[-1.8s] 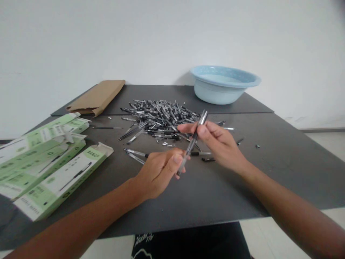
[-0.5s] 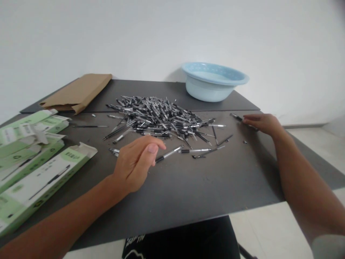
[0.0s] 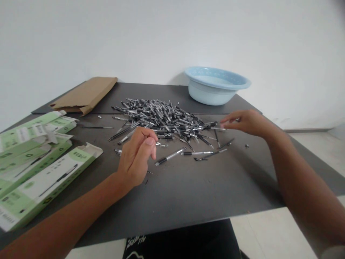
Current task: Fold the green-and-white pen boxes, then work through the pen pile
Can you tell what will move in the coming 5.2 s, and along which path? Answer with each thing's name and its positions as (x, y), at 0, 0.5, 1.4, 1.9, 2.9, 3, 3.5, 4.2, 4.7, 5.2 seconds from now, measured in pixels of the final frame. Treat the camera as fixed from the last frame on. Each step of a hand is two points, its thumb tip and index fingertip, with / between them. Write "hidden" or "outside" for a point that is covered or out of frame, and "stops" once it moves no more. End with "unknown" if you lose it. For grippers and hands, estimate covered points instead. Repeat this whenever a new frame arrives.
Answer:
clear pen with black grip: (208, 126) (208, 126) (207, 126) (207, 125) (202, 118) (190, 125) (175, 148) (178, 152) (178, 151) (181, 154)
thin black ink refill: (217, 137) (217, 137) (217, 137) (217, 137) (217, 137) (217, 137) (217, 137) (217, 137) (224, 142) (222, 123)
right hand: (224, 122)/(225, 120) (215, 129)/(215, 129) (215, 125)/(214, 124) (214, 125)/(213, 125) (207, 117)/(205, 117) (199, 125)/(198, 125) (184, 150)/(184, 143) (215, 131)/(222, 137) (218, 132)/(224, 138) (221, 116)/(222, 124)

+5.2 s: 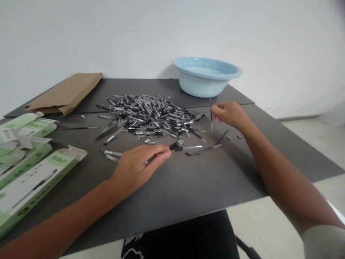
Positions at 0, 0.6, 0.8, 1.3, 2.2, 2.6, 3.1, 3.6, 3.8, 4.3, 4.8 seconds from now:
clear pen with black grip: (162, 153) (165, 158) (165, 158) (165, 158) (164, 152) (162, 148) (159, 149) (160, 153) (160, 154) (162, 154) (167, 159)
thin black ink refill: (211, 115) (232, 116) (235, 114) (232, 115) (182, 137) hidden hidden hidden hidden hidden hidden
silver cone pen tip: (229, 137) (229, 137) (229, 137) (229, 137) (229, 137) (229, 137) (229, 137) (225, 137) (221, 137) (209, 138) (184, 139)
left hand: (168, 154)/(170, 153) (171, 159)/(171, 157) (171, 159)/(171, 157) (171, 159)/(171, 158) (170, 156)/(168, 154) (168, 152)/(167, 151) (166, 152)/(169, 151) (167, 155)/(169, 151) (168, 155)/(170, 151) (169, 155)/(171, 153) (172, 161)/(173, 160)
right hand: (212, 109)/(214, 117) (234, 110)/(235, 115) (237, 108)/(237, 114) (231, 111)/(234, 114) (201, 134)/(198, 131) (214, 130)/(215, 129) (232, 138)/(229, 137) (227, 141)/(223, 139) (228, 141)/(224, 138) (230, 141)/(228, 138) (186, 142)/(175, 137)

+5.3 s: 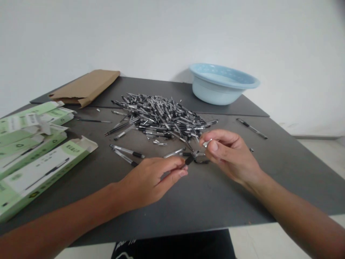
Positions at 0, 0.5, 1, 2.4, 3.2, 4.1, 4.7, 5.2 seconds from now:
clear pen with black grip: (179, 168) (180, 166) (182, 167) (190, 170) (190, 170) (190, 172) (189, 175) (189, 172)
silver cone pen tip: (206, 143) (206, 143) (203, 147) (191, 148) (192, 148) (194, 152) (192, 154) (195, 154)
left hand: (184, 172)/(185, 174) (183, 174)/(184, 175) (183, 174)/(182, 177) (193, 186)/(192, 191) (195, 184)/(193, 191) (192, 185)/(191, 192) (193, 186)/(193, 195) (191, 180)/(193, 192)
right hand: (207, 146)/(205, 139) (204, 147)/(206, 138) (201, 152)/(201, 144) (199, 145)/(171, 150) (196, 151)/(179, 152) (197, 156)/(184, 150) (192, 158)/(184, 154) (196, 161)/(187, 156)

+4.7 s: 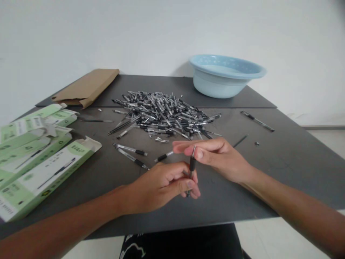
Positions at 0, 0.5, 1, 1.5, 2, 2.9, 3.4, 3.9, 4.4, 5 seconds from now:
clear pen with black grip: (191, 171) (191, 168) (191, 169) (189, 161) (191, 164) (192, 168) (192, 167) (192, 166) (189, 163) (187, 161)
silver cone pen tip: (194, 151) (196, 151) (197, 154) (198, 144) (200, 147) (202, 151) (202, 151) (201, 150) (197, 145) (199, 144)
clear pen cap with black clip: hidden hidden hidden hidden hidden hidden hidden (209, 112) (205, 107) (207, 138)
left hand: (196, 182)/(197, 191) (194, 176)/(196, 188) (194, 177)/(196, 185) (192, 170)/(194, 177) (193, 175)/(195, 180) (194, 179)/(195, 184) (193, 178)/(194, 183) (193, 178)/(194, 184) (192, 172)/(192, 179) (188, 169)/(190, 175)
right hand: (194, 155)/(185, 151) (197, 158)/(189, 153) (216, 109)/(208, 109) (198, 117)/(202, 117) (201, 117)/(201, 117) (205, 114)/(204, 113) (205, 115)/(202, 114) (205, 113)/(203, 114) (204, 108)/(204, 107) (213, 140)/(202, 137)

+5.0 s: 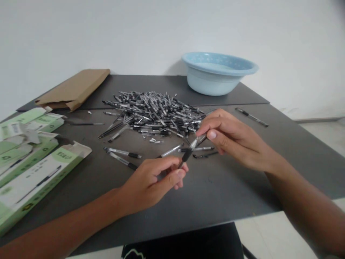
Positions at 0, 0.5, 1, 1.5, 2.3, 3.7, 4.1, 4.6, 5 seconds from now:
clear pen with black grip: (182, 163) (181, 165) (182, 165) (180, 163) (179, 162) (254, 117) (252, 123) (249, 119) (249, 118)
silver cone pen tip: (194, 144) (199, 151) hidden hidden hidden hidden hidden hidden hidden
clear pen cap with black clip: (201, 138) (211, 139) (204, 149) (202, 151) (200, 154) (238, 109) (240, 119) (237, 114) (237, 112)
left hand: (183, 171)/(186, 178) (179, 173)/(185, 177) (179, 171)/(187, 177) (180, 169)/(187, 171) (179, 166)/(181, 167) (173, 175)/(185, 167) (175, 178)/(185, 172) (181, 182)/(184, 175) (180, 180)/(183, 175)
right hand: (207, 139)/(196, 137) (219, 137)/(205, 136) (215, 147)/(201, 144) (210, 153)/(198, 144) (205, 158)/(195, 151) (245, 113)/(247, 113) (247, 122)/(250, 120) (244, 118)/(247, 115) (245, 117)/(248, 116)

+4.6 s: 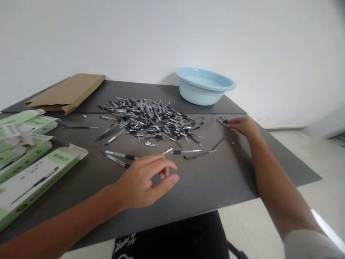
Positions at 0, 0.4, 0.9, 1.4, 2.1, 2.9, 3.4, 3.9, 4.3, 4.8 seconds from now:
clear pen barrel with black grip: hidden hidden hidden hidden (116, 137) (124, 134) (127, 137) (129, 138) (130, 138) (133, 139)
left hand: (174, 176)/(176, 171) (173, 175)/(175, 171) (172, 175)/(174, 171) (152, 143)/(149, 150) (116, 144)/(118, 144) (132, 135)/(132, 134) (135, 136)/(136, 139) (136, 135)/(136, 139) (138, 136)/(137, 139) (149, 136)/(146, 140)
right hand: (227, 125)/(229, 123) (228, 124)/(230, 124) (229, 124)/(231, 124) (226, 117)/(232, 120) (185, 138)/(182, 136) (190, 132)/(190, 131) (176, 125)/(176, 125) (175, 124)/(175, 124) (182, 124)/(182, 124) (173, 132)/(168, 131)

